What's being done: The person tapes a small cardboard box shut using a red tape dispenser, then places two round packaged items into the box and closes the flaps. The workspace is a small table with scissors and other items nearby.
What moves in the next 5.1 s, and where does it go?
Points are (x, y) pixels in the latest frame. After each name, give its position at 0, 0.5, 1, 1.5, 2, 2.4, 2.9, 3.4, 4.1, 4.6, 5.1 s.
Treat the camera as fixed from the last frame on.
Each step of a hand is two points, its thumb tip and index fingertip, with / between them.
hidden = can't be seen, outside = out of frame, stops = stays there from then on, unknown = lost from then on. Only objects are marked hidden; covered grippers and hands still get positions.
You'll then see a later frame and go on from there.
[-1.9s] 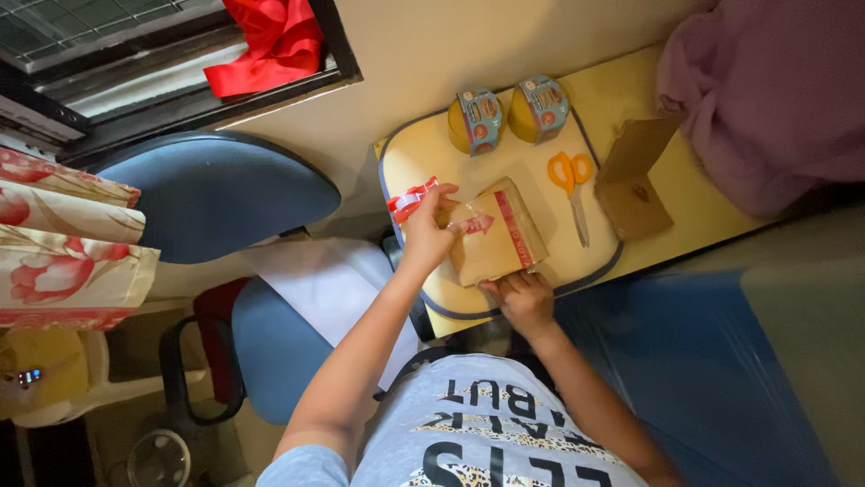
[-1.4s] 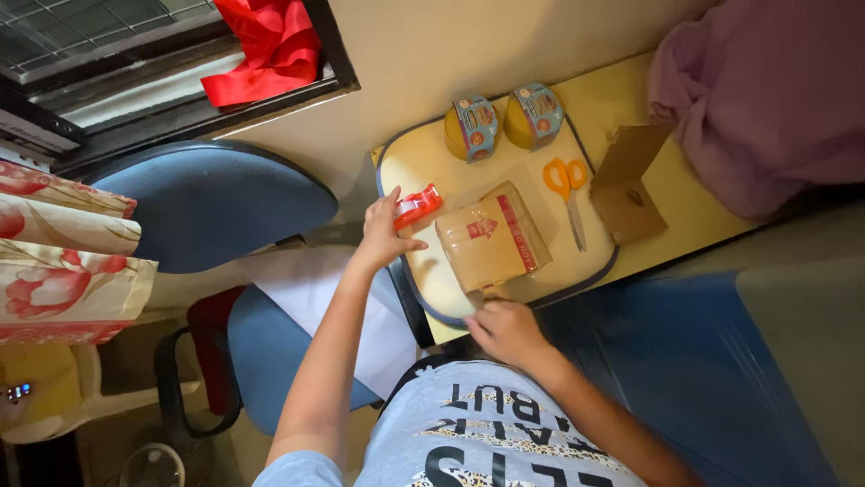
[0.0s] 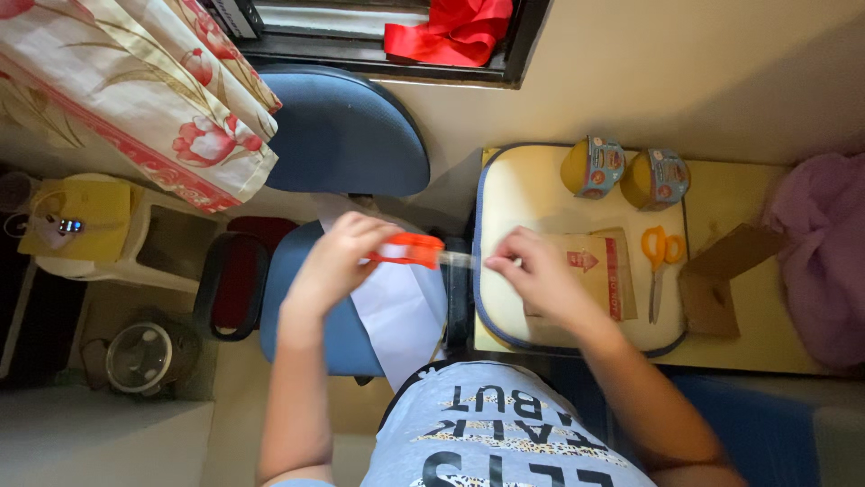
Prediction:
small cardboard box: (587, 277) (587, 277) (587, 277) (587, 277) (587, 277) (587, 277) (572, 264) (567, 266) (547, 259) (570, 270) (570, 270)
red tape dispenser: (408, 250) (398, 247) (509, 196) (544, 193) (544, 193) (544, 193) (544, 193) (544, 193) (544, 193) (519, 193) (587, 230)
clear tape strip: (459, 260) (513, 272) (569, 285) (626, 298) (578, 303) (574, 300) (570, 282) (572, 279) hidden hidden hidden
left hand: (376, 260)/(398, 228) (375, 261)/(389, 222) (494, 217)/(490, 174) (611, 246)/(618, 279) (587, 280)/(612, 255) (594, 280)/(620, 247) (586, 283)/(587, 208) (579, 265)/(581, 211) (538, 205)/(545, 173) (484, 211)/(482, 179) (514, 245)/(528, 214)
right hand: (488, 262)/(498, 264) (540, 238)/(549, 239) (615, 272)/(621, 283) (639, 308)/(646, 323) (574, 320)/(568, 325) (567, 318)/(564, 320) (561, 306)/(560, 308) (566, 303)/(579, 315) (576, 311)/(579, 306) (628, 322)/(641, 309) (572, 251)/(582, 223)

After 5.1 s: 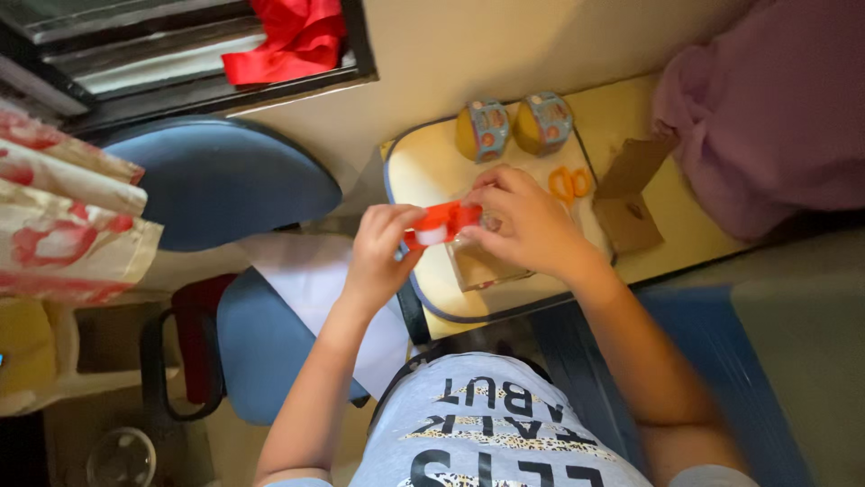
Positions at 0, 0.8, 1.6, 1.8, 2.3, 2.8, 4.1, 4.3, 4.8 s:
red tape dispenser: (442, 223) (390, 232) (410, 197) (414, 203) stops
clear tape strip: hidden (463, 218) (511, 216) (522, 221) (529, 225) (533, 226) (513, 233) stops
left hand: (423, 246)/(420, 213) (378, 250)/(373, 217) (407, 219)/(393, 191) (408, 233)/(391, 190) (485, 182)/(495, 194) (520, 203)/(525, 159) (511, 217)/(502, 194) (517, 216)/(503, 178) (508, 197)/(499, 167)
right hand: (469, 236)/(470, 207) (491, 218)/(498, 212) (530, 213)/(537, 211) (546, 223)/(550, 232) (551, 228)/(547, 235) (545, 244)/(540, 246) (524, 245)/(523, 236) (528, 273)/(530, 246) (533, 274)/(531, 246)

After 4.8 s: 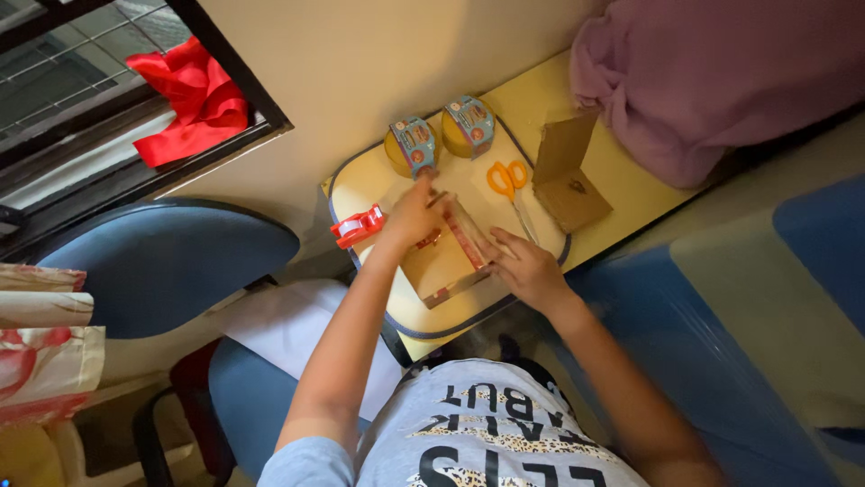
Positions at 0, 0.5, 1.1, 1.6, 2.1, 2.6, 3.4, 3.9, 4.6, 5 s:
red tape dispenser: (358, 226) (358, 226) (358, 226) (355, 232) (288, 318) (269, 356) (179, 473) (215, 467) (354, 222) (332, 237)
long clear tape strip: hidden hidden hidden hidden hidden hidden (302, 311) (337, 238) (399, 220) (448, 215)
left hand: (451, 198)/(437, 171) (426, 276)/(407, 244) (397, 269)/(382, 256) (365, 243)/(351, 220) (332, 319)/(310, 292) (321, 345)/(299, 322) (244, 439)/(204, 422) (270, 439)/(252, 409) (380, 229)/(363, 200) (406, 204)/(414, 188)
right hand: (493, 268)/(482, 242) (489, 200)/(485, 189) (491, 206)/(497, 193) (425, 217)/(419, 191) (344, 303)/(309, 281) (328, 313)/(294, 302) (346, 240)/(348, 239) (344, 203)/(350, 187) (424, 210)/(436, 199) (483, 213)/(492, 207)

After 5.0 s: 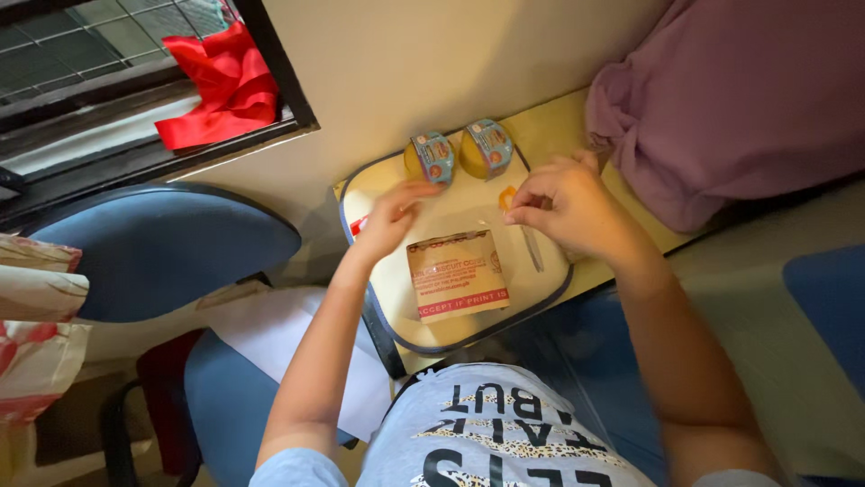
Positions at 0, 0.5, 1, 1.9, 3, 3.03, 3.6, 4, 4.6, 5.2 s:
long clear tape strip: (476, 219) (506, 213) (492, 229) (390, 255) (417, 290) (417, 290) (402, 271) (406, 273) (411, 282) (411, 279)
left hand: (422, 208)/(431, 193) (483, 201)/(508, 186) (448, 252)/(452, 232) (340, 259)/(344, 257) (408, 290)/(402, 269) (408, 289)/(402, 268) (375, 257)/(379, 260) (354, 266)/(348, 256) (373, 283)/(378, 280) (378, 291)/(378, 293)
right hand: (509, 220)/(518, 216) (534, 223)/(546, 214) (552, 215)/(561, 206) (446, 265)/(441, 263) (463, 300)/(450, 291) (464, 300)/(450, 292) (457, 323)/(442, 313) (457, 299)/(451, 292) (455, 259)/(469, 242) (448, 258)/(460, 242)

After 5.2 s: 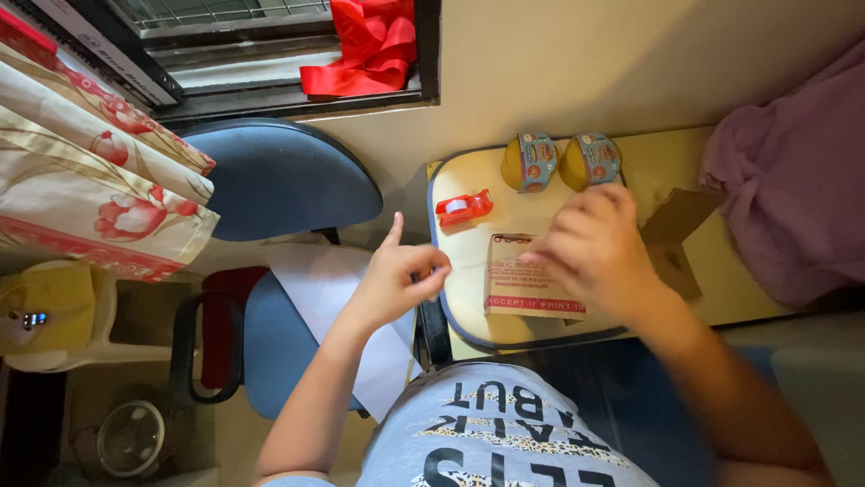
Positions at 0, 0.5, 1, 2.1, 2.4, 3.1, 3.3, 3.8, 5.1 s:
long clear tape strip: (481, 271) (424, 276) (445, 259) (511, 253) (510, 254) (517, 256) (514, 257) (509, 264) (512, 265)
left hand: (444, 273)/(442, 275) (381, 215)/(382, 219) (369, 231)/(369, 238) (436, 241)/(432, 238) (434, 234)/(429, 233) (449, 246)/(445, 245) (448, 246)/(443, 245) (451, 255)/(449, 253) (463, 257)/(458, 249)
right hand: (526, 260)/(542, 249) (479, 336)/(471, 320) (514, 277)/(531, 275) (583, 252)/(591, 254) (587, 260)/(592, 263) (586, 259)/(590, 261) (585, 262)/(588, 265) (572, 264)/(567, 267) (567, 268)/(569, 263)

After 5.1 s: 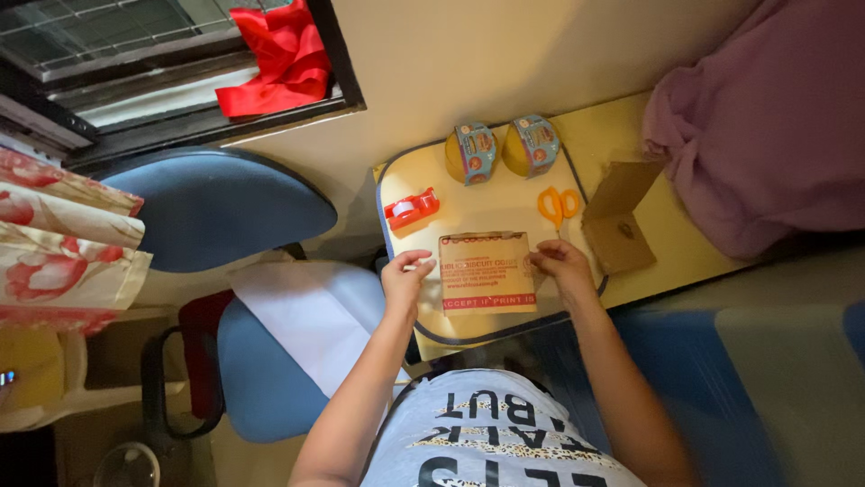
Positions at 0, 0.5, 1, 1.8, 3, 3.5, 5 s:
small cardboard box: (487, 272) (485, 264) (485, 261) (478, 236) (475, 232) (481, 243) (528, 237)
folded cardboard piece: (619, 216) (619, 216) (619, 216) (619, 216) (619, 216) (619, 216) (548, 223)
left hand: (432, 261)/(426, 253) (481, 248)/(444, 216) (458, 240)/(451, 220) (457, 255)/(427, 214) (440, 302)/(423, 249) (459, 296)/(430, 251) (487, 259)/(471, 226)
right hand: (539, 256)/(540, 250) (492, 245)/(510, 237) (514, 239)/(517, 221) (516, 256)/(520, 215) (519, 271)/(532, 233) (528, 279)/(524, 243) (553, 280)/(558, 258)

